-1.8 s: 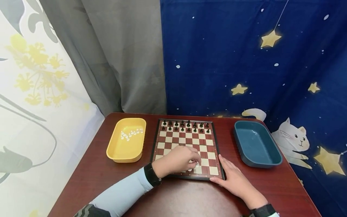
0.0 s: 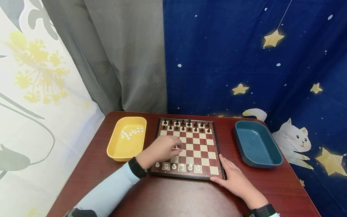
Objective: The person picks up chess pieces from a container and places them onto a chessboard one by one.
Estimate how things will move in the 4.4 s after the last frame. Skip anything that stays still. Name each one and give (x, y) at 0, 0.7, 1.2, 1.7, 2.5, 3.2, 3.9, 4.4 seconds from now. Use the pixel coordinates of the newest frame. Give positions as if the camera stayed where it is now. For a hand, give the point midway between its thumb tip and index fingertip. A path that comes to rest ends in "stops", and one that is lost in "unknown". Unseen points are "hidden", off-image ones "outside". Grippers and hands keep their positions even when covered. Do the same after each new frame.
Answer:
white chess knight: (142, 130) (142, 130) (142, 130) (142, 129) (142, 123) (184, 141) (207, 165) (208, 169)
left hand: (185, 149) (141, 124) (144, 127) (145, 128) (145, 122) (186, 140) (210, 164) (211, 168)

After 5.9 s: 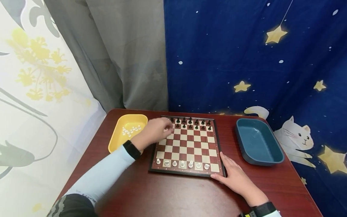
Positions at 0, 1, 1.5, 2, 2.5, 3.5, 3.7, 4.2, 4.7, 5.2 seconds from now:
white chess rook: (139, 128) (139, 128) (139, 125) (139, 123) (149, 121) (209, 154) (213, 161) (216, 166) stops
left hand: (174, 129) (142, 123) (140, 126) (141, 123) (152, 119) (212, 154) (216, 160) (220, 167) (219, 167) (190, 137)

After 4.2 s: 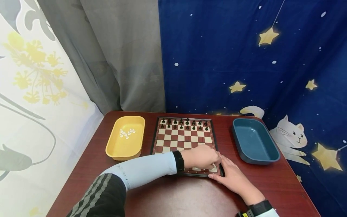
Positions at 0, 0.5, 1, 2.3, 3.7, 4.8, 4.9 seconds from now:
white chess pawn: hidden hidden hidden (129, 132) (141, 133) (158, 155) (158, 155)
left hand: (217, 167) (217, 167) (188, 137) (132, 128) (144, 134) (162, 154) (162, 154)

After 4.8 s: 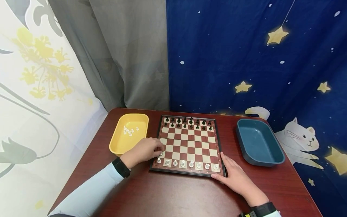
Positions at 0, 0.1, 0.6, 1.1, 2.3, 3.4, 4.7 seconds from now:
white chess pawn: (137, 129) (137, 129) (137, 129) hidden (136, 127) (139, 125) (168, 154)
left hand: (165, 152) (165, 153) (165, 153) (157, 140) (139, 127) (142, 125) (172, 155)

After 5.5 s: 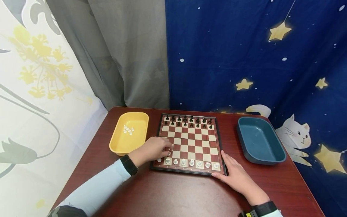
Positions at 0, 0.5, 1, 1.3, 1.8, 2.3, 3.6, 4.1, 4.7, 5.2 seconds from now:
white chess pawn: (132, 129) (132, 129) (132, 129) (132, 129) (132, 130) (138, 123) (177, 154) stops
left hand: (173, 152) (151, 127) (134, 124) (134, 128) (135, 128) (142, 123) (181, 153) (180, 154) (171, 138) (137, 124)

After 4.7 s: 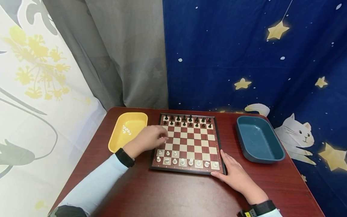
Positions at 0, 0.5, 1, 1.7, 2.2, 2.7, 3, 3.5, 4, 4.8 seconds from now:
white chess pawn: (130, 133) (130, 133) (130, 133) (130, 132) (137, 128) (162, 136) (175, 143) (183, 153) stops
left hand: (170, 138) (136, 124) (131, 131) (132, 132) (140, 128) (166, 135) (179, 142) (186, 152) (187, 154) (161, 131)

